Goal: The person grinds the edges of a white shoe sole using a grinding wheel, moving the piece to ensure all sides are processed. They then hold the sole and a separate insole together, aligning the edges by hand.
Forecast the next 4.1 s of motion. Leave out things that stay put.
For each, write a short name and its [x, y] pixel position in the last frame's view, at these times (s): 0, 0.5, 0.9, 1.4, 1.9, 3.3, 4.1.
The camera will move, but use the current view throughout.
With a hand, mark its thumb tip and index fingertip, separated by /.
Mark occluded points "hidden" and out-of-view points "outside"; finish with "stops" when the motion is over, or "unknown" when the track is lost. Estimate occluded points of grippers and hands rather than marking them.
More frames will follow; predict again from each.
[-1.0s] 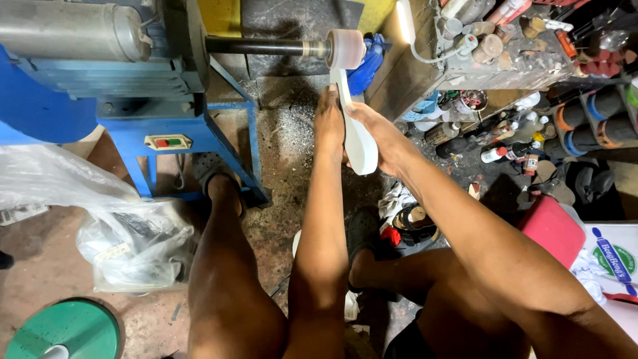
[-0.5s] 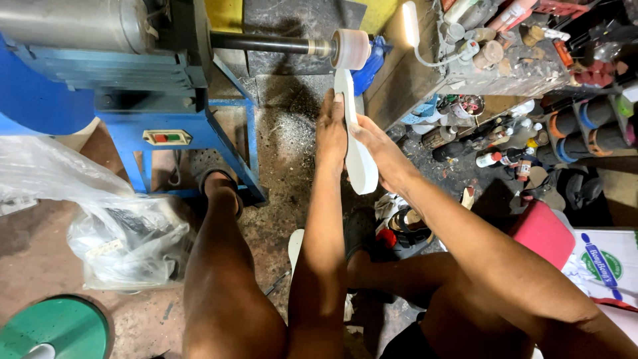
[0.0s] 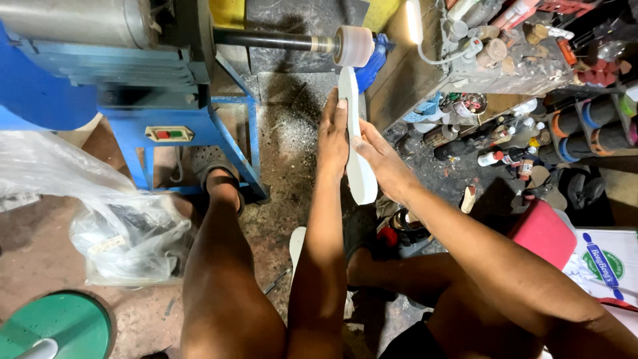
left hand: [340, 100]/[335, 87] [347, 102]/[341, 84] [360, 108]/[340, 83] [352, 107]/[344, 95] [349, 110]/[333, 86] [364, 128]/[333, 93] [362, 144]/[344, 95]
right hand: [355, 140]/[348, 121] [358, 148]/[352, 123] [370, 155]/[361, 125] [372, 120]/[372, 107] [360, 104]/[367, 103] [350, 103]/[360, 98] [348, 115]/[362, 110]

